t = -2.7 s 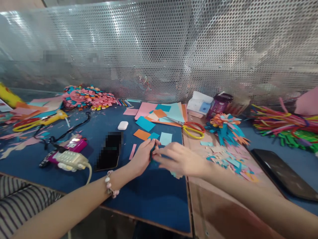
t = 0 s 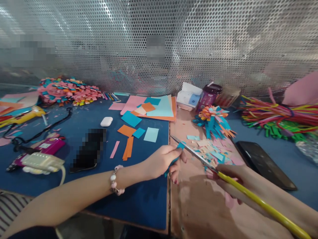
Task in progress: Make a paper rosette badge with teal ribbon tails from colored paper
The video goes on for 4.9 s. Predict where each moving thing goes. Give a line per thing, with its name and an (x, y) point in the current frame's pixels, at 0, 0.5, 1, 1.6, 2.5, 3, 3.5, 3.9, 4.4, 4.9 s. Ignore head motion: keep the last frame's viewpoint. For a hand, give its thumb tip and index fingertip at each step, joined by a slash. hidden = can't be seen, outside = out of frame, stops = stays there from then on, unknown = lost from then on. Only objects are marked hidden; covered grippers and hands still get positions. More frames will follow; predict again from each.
scissors with red and yellow handles: (215, 171) (216, 172) (218, 175) (219, 177) (206, 147) (173, 126) (173, 130) stops
teal paper ribbon strip: (176, 155) (177, 159) (177, 163) (179, 166) (144, 158) (122, 161) (131, 181) (138, 188) (142, 180) (141, 171)
left hand: (185, 150)/(185, 160) (186, 153)/(187, 163) (187, 156)/(188, 166) (190, 157)/(192, 167) (155, 142)/(157, 150) (129, 144)/(135, 149) (141, 160)/(146, 169) (150, 167)/(156, 174) (145, 168)/(145, 170) (141, 160)/(142, 164)
right hand: (212, 178)/(213, 183) (214, 173)/(217, 183) (216, 165)/(218, 181) (220, 186)/(224, 192) (205, 150)/(211, 156) (170, 127)/(180, 130) (139, 154)/(141, 155) (149, 163)/(149, 166) (150, 160)/(151, 162) (160, 156)/(163, 158)

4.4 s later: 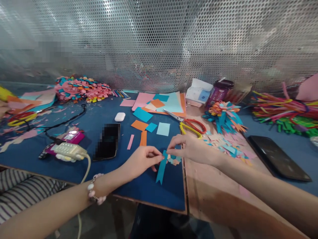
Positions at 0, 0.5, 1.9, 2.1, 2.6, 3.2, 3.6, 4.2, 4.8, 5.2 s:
teal paper ribbon strip: (162, 167) (159, 160) (161, 162) (160, 163) (159, 165) (162, 171) (163, 172) (162, 171) (161, 171) (160, 166)
teal paper ribbon strip: hidden hidden (169, 168) (172, 172) (172, 172) (172, 172) (173, 173) (177, 172) (177, 171) (174, 167)
paper flower rosette with teal center: (174, 158) (174, 158) (174, 158) (174, 158) (166, 147) (167, 151) (165, 147) stops
left hand: (164, 157)/(163, 159) (160, 150)/(159, 154) (163, 160)/(161, 154) (159, 168)/(161, 154) (159, 186)/(163, 172) (165, 191)/(168, 172) (162, 192)/(169, 176) (160, 192)/(169, 176) (161, 190)/(169, 175) (160, 189)/(167, 172)
right hand: (169, 150)/(169, 152) (176, 147)/(179, 150) (168, 156)/(168, 158) (173, 159)/(172, 161) (176, 152)/(170, 150) (175, 156)/(171, 154) (178, 172)/(171, 167) (185, 175)/(175, 169) (184, 174)/(174, 168) (179, 170)/(170, 162)

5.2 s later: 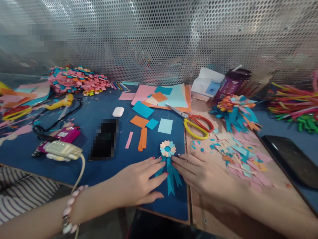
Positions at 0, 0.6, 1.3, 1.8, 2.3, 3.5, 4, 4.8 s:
teal paper ribbon strip: (160, 169) (162, 169) (162, 169) (163, 170) hidden (154, 199) (149, 194) (168, 145)
teal paper ribbon strip: (170, 177) (170, 177) (170, 177) (170, 177) (170, 177) (170, 177) (170, 177) (171, 196)
teal paper ribbon strip: (176, 173) (175, 174) (174, 177) (184, 201) (178, 186) (170, 201) (171, 209) (171, 169)
left hand: (160, 196)/(168, 176) (161, 206)/(169, 180) stops
right hand: (182, 174)/(172, 165) (182, 180)/(174, 170) (181, 200)/(172, 175) (194, 227)/(181, 212) (198, 211)/(177, 191) (180, 217)/(169, 199) (183, 220)/(170, 207) (185, 209)/(169, 203)

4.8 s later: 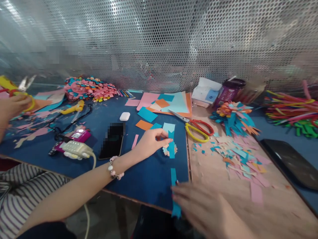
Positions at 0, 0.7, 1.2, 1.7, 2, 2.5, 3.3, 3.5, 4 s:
teal paper ribbon strip: (171, 145) (171, 147) (172, 148) (169, 145) (170, 145) (173, 150) stops
teal paper ribbon strip: (174, 189) (175, 191) (175, 191) (176, 191) (181, 213) (176, 152) hidden hidden hidden
teal paper ribbon strip: (175, 164) (174, 140) hidden hidden hidden hidden hidden hidden hidden
left hand: (172, 140)/(168, 141) (172, 146)/(168, 144) (173, 148)/(170, 148) (170, 142)/(165, 143) (171, 143)/(166, 145) (173, 151)/(173, 150) (172, 151)/(173, 156) (173, 154)/(176, 154) (174, 154)/(174, 155)
right hand: (187, 200)/(173, 196) (174, 141)/(175, 145) (172, 143)/(174, 147) (182, 206)/(173, 184) (196, 229)/(178, 217) (182, 151)/(179, 153) (182, 152)/(179, 153) (181, 152)/(178, 152) (179, 151)/(176, 150)

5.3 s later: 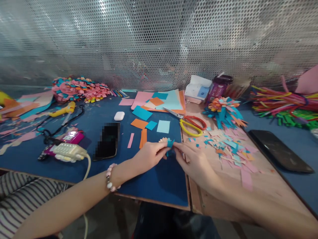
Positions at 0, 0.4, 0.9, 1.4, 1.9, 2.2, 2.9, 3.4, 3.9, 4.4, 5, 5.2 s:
teal paper ribbon strip: (170, 147) (169, 151) (172, 155) (173, 157) (174, 160) (173, 161) (171, 157) (172, 157) (172, 155) (173, 151) (167, 140) (165, 142)
left hand: (169, 149)/(172, 151) (167, 151)/(170, 151) (172, 152)/(174, 156) (177, 157)/(178, 162) (179, 159)/(181, 164) (180, 161)/(182, 164) (177, 156)/(174, 159) (177, 155)/(177, 160) (175, 155)/(181, 157) (176, 156)/(178, 159) (170, 143)/(174, 140) (168, 143)/(173, 139)
right hand: (177, 150)/(171, 145) (175, 148)/(173, 136) (177, 145)/(172, 135) (181, 142)/(175, 138) (179, 146)/(175, 142) (179, 146)/(176, 143) (173, 145)/(175, 146) (175, 145)/(179, 151) (179, 143)/(179, 148) (175, 146)/(178, 153) (168, 159)/(172, 158) (168, 160)/(171, 161)

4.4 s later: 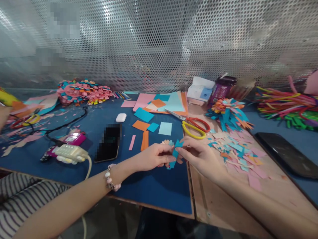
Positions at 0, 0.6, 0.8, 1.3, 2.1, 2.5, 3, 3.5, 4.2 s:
teal paper ribbon strip: (175, 155) (169, 143) (167, 144) (167, 146) (168, 145) stops
left hand: (178, 160)/(180, 163) (172, 146)/(176, 143) (170, 146)/(175, 142) (169, 146)/(174, 144) (170, 150)/(178, 146) (170, 148)/(177, 144) (172, 151)/(179, 146) stops
right hand: (177, 150)/(181, 156) (170, 163)/(174, 161) (170, 164)/(173, 164) (172, 166)/(175, 169) (172, 160)/(175, 162) (169, 170)/(172, 162) (169, 168)/(172, 165) (169, 168)/(171, 166) (168, 160)/(174, 166)

